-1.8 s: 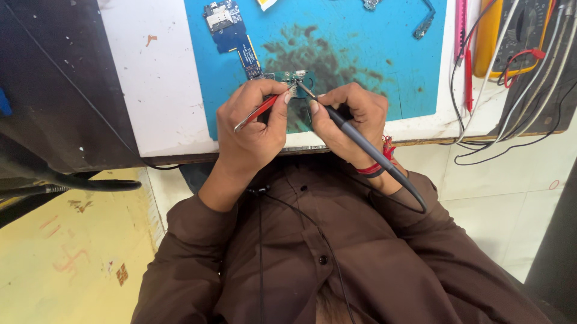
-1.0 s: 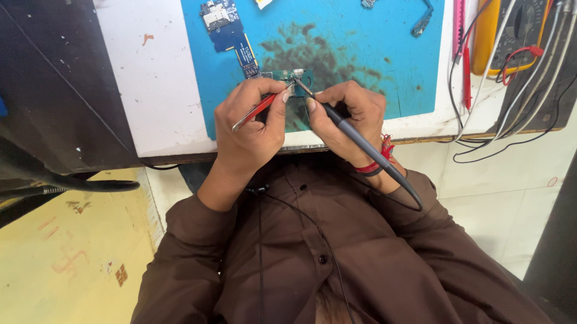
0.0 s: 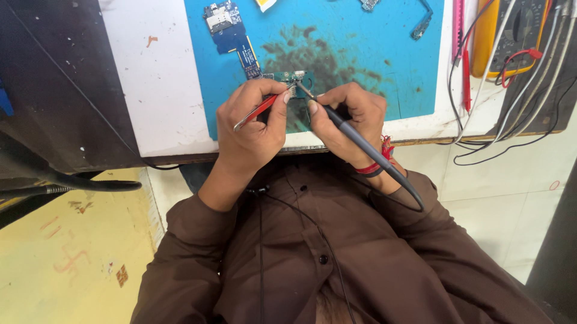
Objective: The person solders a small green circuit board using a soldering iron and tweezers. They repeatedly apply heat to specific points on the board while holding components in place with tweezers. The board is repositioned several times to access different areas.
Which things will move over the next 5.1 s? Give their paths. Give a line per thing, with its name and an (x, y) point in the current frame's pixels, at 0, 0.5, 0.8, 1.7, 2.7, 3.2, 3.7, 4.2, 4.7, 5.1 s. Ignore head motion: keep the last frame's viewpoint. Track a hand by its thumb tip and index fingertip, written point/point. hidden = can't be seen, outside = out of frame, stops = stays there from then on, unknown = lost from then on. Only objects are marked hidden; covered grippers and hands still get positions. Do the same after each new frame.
grey and black soldering iron: (346, 129) (349, 129) (349, 129) (347, 129) (347, 129) (345, 130) (347, 128) (347, 128) (345, 127) (331, 116)
left hand: (286, 92)/(280, 89) (287, 92)/(280, 88) (286, 92)/(280, 89) (286, 93)/(279, 89) (286, 91)/(280, 88) (284, 92)/(279, 89) (285, 92)/(278, 88) (284, 92)/(279, 89) (286, 92)/(279, 88) (275, 87)/(267, 83)
right hand: (314, 102)/(324, 101) (314, 101)/(326, 101) (315, 102)/(326, 101) (314, 102)/(324, 101) (313, 103)/(324, 102) (312, 104)/(324, 104) (312, 103)/(324, 102) (313, 101)/(324, 99) (313, 100)/(324, 98) (305, 102)/(318, 63)

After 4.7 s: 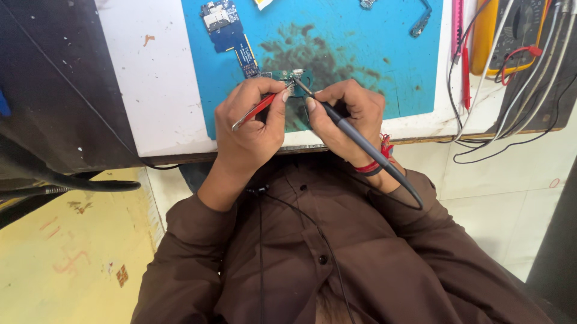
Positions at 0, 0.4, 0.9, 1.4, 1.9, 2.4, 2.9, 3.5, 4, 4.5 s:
grey and black soldering iron: (344, 126) (330, 115) (323, 116) (320, 124) (315, 124) (343, 127) stops
red tweezers: (260, 105) (250, 105) (240, 107) (242, 110) (238, 105) (246, 105) stops
blue circuit board: (227, 36) (227, 36) (246, 24) (263, 19) stops
left hand: (285, 92)/(278, 87) (274, 86)/(266, 82) (263, 86)/(257, 81) (270, 91)/(259, 82) (265, 88)/(254, 73) (271, 92)/(266, 87) stops
right hand: (312, 99)/(323, 98) (304, 101)/(317, 62) (300, 100)/(312, 66) (290, 108)/(305, 77) (284, 110)/(299, 78) (310, 105)/(320, 97) stops

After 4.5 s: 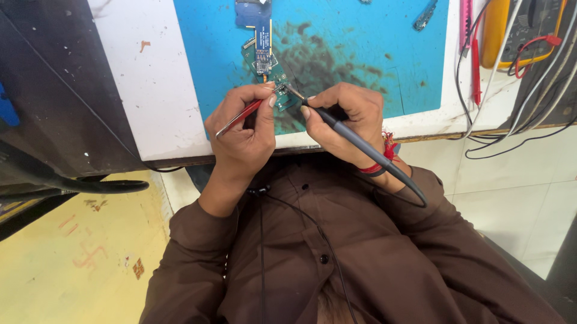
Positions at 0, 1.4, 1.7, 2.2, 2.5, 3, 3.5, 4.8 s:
grey and black soldering iron: (342, 129) (340, 129) (340, 129) (341, 129) (341, 129) (342, 130) (341, 129) (352, 123)
left hand: (271, 96)/(266, 92) (271, 94)/(265, 90) (271, 95)/(266, 91) (272, 95)/(267, 90) (271, 95)/(266, 91) (272, 94)/(265, 91) (271, 94)/(266, 89) (266, 96)/(256, 85)
right hand: (307, 109)/(316, 103) (305, 108)/(317, 103) (305, 109)/(316, 103) (305, 110)/(317, 104) (306, 109)/(317, 103) (306, 109)/(317, 105) (306, 109)/(316, 102) (313, 98)/(319, 79)

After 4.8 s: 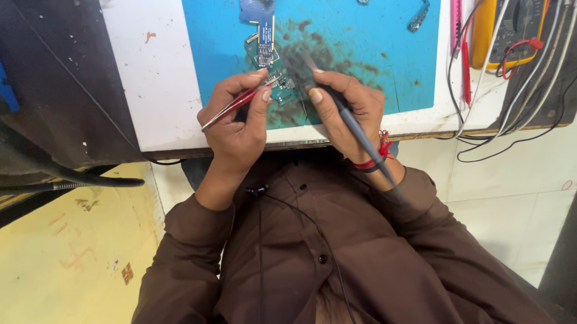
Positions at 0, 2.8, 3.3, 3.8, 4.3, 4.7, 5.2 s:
grey and black soldering iron: (349, 119) (319, 97) (352, 98) (355, 120) (348, 121) stops
red tweezers: (239, 102) hidden (248, 78) (256, 81) stops
small green circuit board: (277, 77) (285, 68) stops
right hand: (311, 93)/(317, 74) (290, 87)/(307, 49) (329, 81)/(335, 57) (324, 98)/(334, 93) (317, 98)/(327, 92) stops

